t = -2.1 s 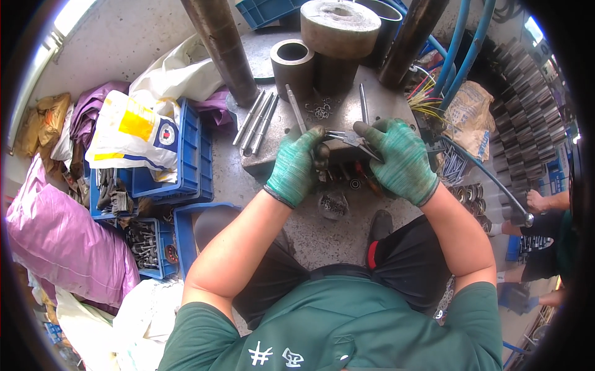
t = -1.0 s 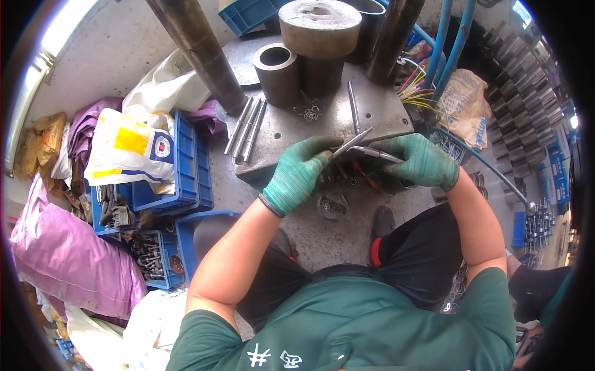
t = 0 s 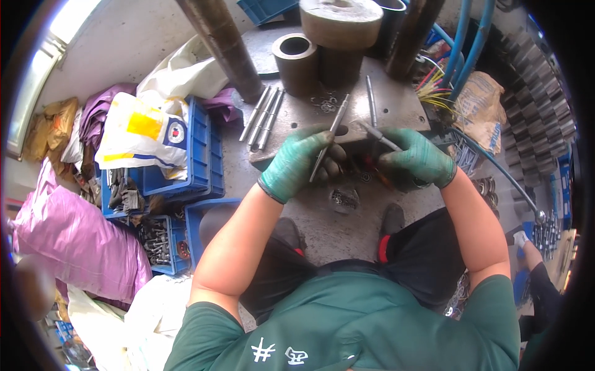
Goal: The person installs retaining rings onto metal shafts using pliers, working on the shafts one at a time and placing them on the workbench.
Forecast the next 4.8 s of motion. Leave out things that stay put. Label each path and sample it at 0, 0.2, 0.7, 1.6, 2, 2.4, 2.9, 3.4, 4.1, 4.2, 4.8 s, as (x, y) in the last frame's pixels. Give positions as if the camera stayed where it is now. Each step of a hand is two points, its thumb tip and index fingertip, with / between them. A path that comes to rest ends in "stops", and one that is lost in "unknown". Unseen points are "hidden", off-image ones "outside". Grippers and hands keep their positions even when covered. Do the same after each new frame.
metal retaining ring pliers: (376, 134) (382, 112) (363, 114) (388, 94) (399, 90) (403, 92) (376, 110) (362, 132) (379, 123) (378, 118) (392, 126)
steel shaft: (329, 138) (299, 120) (279, 104) (271, 120) stops
steel shaft: (371, 101) (371, 101) (371, 101) (318, 120) (317, 129) (341, 159) (323, 124) (305, 119) (319, 116) (319, 117) (337, 130)
left hand: (329, 133)/(341, 132) (304, 130)/(303, 113) (282, 124)/(284, 115) (309, 126)/(318, 112) (319, 136)/(315, 119) (330, 155)/(335, 145) (344, 136)/(345, 140) (323, 122)/(329, 127) (326, 123)/(331, 125) (323, 123)/(329, 122) (333, 136)/(334, 122)
right hand: (385, 161)/(369, 133) (386, 134)/(384, 114) (370, 125)/(374, 114) (382, 117)/(374, 106) (388, 108)/(383, 101) (392, 109)/(386, 102) (370, 135)/(362, 125) (390, 147)/(366, 117) (387, 140)/(375, 115) (388, 137)/(380, 112) (401, 148)/(392, 121)

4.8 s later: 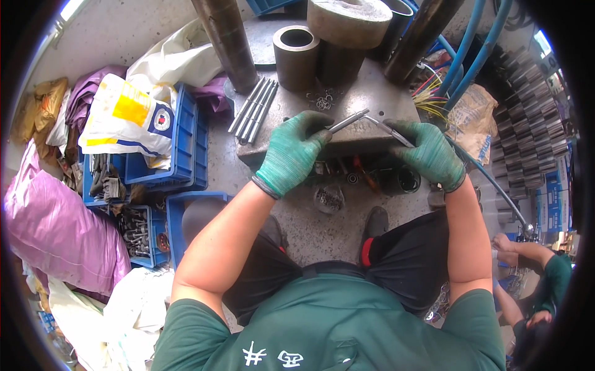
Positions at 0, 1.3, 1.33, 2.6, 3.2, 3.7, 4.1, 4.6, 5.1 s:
metal retaining ring pliers: (389, 130) (363, 154) (363, 154) (319, 140) (377, 121) (386, 125) (378, 115) (359, 131) (382, 118)
steel shaft: (333, 129) (351, 136) (351, 135) (274, 91) (310, 117) (346, 139) (317, 122) (309, 117) (323, 109)
left hand: (328, 134)/(329, 120) (330, 140)/(346, 126) (330, 140)/(346, 126) (277, 101)/(286, 80) (323, 130)/(324, 115) (361, 146)/(361, 146) (332, 121)/(333, 120) (324, 122)/(323, 119) (325, 118)/(327, 105)
right hand: (396, 152)/(389, 124) (379, 174)/(361, 154) (379, 175)/(360, 155) (331, 146)/(331, 132) (357, 147)/(360, 138) (365, 145)/(367, 135) (378, 148)/(381, 111) (383, 147)/(364, 118) (386, 137)/(383, 112)

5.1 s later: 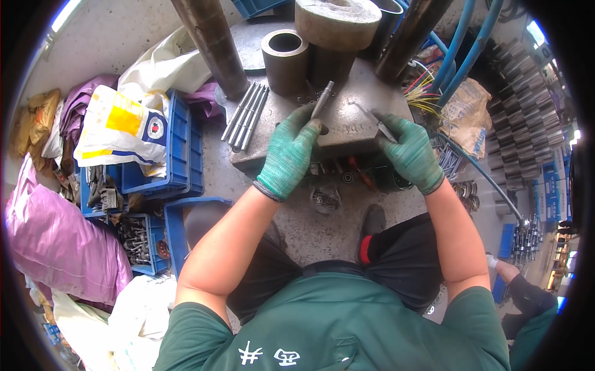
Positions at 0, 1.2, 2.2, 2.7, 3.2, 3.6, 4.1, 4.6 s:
metal retaining ring pliers: (375, 120) (364, 148) (406, 74) (412, 69) (424, 79) (403, 99) (380, 91) (384, 91)
steel shaft: (315, 113) (329, 143) hidden hidden hidden hidden hidden hidden
small bunch of steel shafts: (244, 115) (244, 115) (242, 114) (205, 228) hidden hidden hidden hidden
left hand: (318, 122)/(319, 108) (325, 134)/(340, 136) (249, 127)/(229, 116) (209, 225)/(212, 223) (207, 265)/(197, 259) (189, 218)/(174, 213) (334, 108)/(331, 83) (332, 120)/(336, 101)
right hand: (380, 139)/(375, 113) (374, 166)/(358, 138) (409, 96)/(400, 88) (412, 92)/(399, 83) (413, 108)/(407, 92) (405, 113)/(407, 94) (388, 123)/(389, 108) (427, 175)/(427, 173)

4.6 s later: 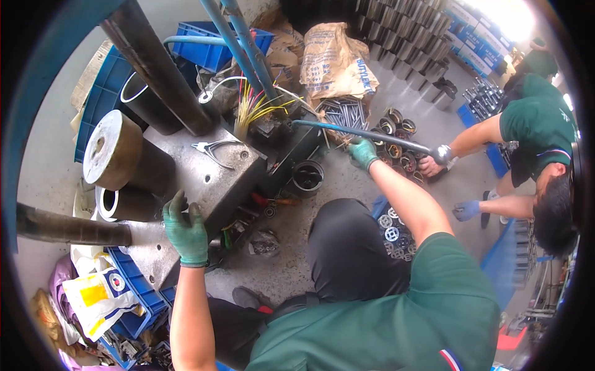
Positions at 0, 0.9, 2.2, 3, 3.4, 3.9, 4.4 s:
large bunch of steel shafts: hidden hidden (361, 117) (393, 174) (222, 186) (142, 212) (166, 202)
left hand: (191, 208)/(180, 194) (194, 226)/(183, 211) (195, 224)/(186, 208) (153, 215)/(143, 205) (114, 238)/(112, 226) (117, 235)/(124, 215) (164, 237)/(158, 231)
right hand: (343, 148)/(342, 146) (348, 123)/(374, 116) (359, 119)/(368, 116) (396, 201)/(391, 188) (229, 252)/(195, 203) (138, 233)/(129, 208) (157, 210)/(159, 205)

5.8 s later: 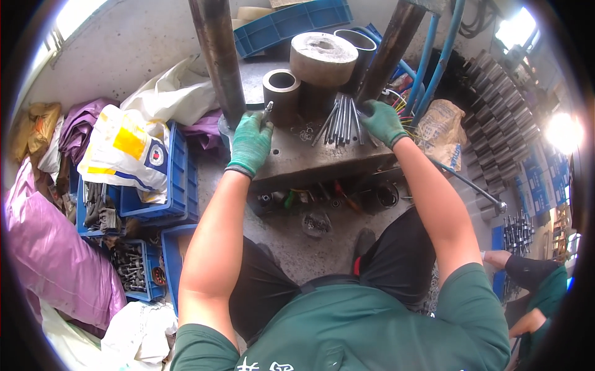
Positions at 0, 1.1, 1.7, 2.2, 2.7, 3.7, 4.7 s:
metal retaining ring pliers: (363, 115) (383, 111) (344, 140) (331, 148) (328, 151) (331, 161) (330, 163)
steel shaft: (264, 119) (301, 153) (282, 141) (282, 148) (285, 150) (310, 154) (307, 145)
left hand: (270, 124)/(266, 119) (303, 159)/(300, 147) (288, 143)/(285, 137) (294, 144)/(293, 147) (297, 145)/(299, 148) (305, 156)/(313, 151) (292, 147)/(315, 143)
right hand: (361, 118)/(365, 106) (396, 120)/(372, 116) (357, 168)/(347, 139) (350, 163)/(336, 140) (350, 161)/(333, 144) (351, 178)/(336, 165) (343, 181)/(324, 170)

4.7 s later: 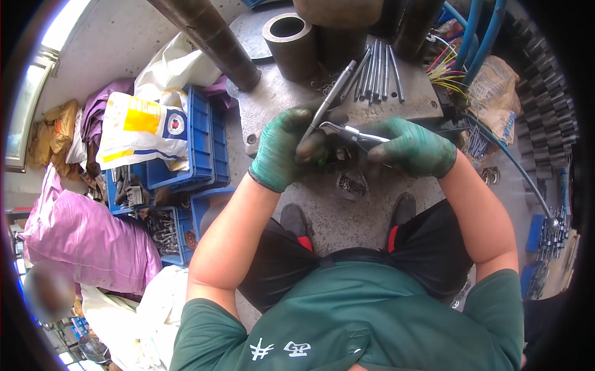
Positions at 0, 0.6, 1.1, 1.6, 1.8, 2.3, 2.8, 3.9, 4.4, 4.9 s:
metal retaining ring pliers: (351, 134) (276, 258) (296, 242) (323, 238) (368, 116) (350, 130) (348, 128) (365, 141) (360, 139) (407, 80)
steel shaft: (324, 108) (288, 88) (310, 116) (322, 146) (294, 124) (296, 118) (295, 119) (335, 137) (329, 136) (259, 93)
left hand: (303, 112)/(335, 104) (296, 104)/(295, 92) (320, 129)/(314, 109) (317, 143)/(326, 133) (311, 129)/(311, 121) (311, 121)/(311, 125) (312, 123)/(314, 125) (327, 137)/(336, 124) (319, 124)/(336, 128) (257, 103)/(261, 85)
right hand: (369, 156)/(348, 138) (314, 256)/(326, 247) (323, 273)/(327, 258) (365, 237)/(350, 212) (398, 151)/(384, 107) (378, 141)/(361, 120) (380, 140)/(360, 120) (395, 156)/(373, 129) (384, 159)/(362, 123) (407, 98)/(410, 80)

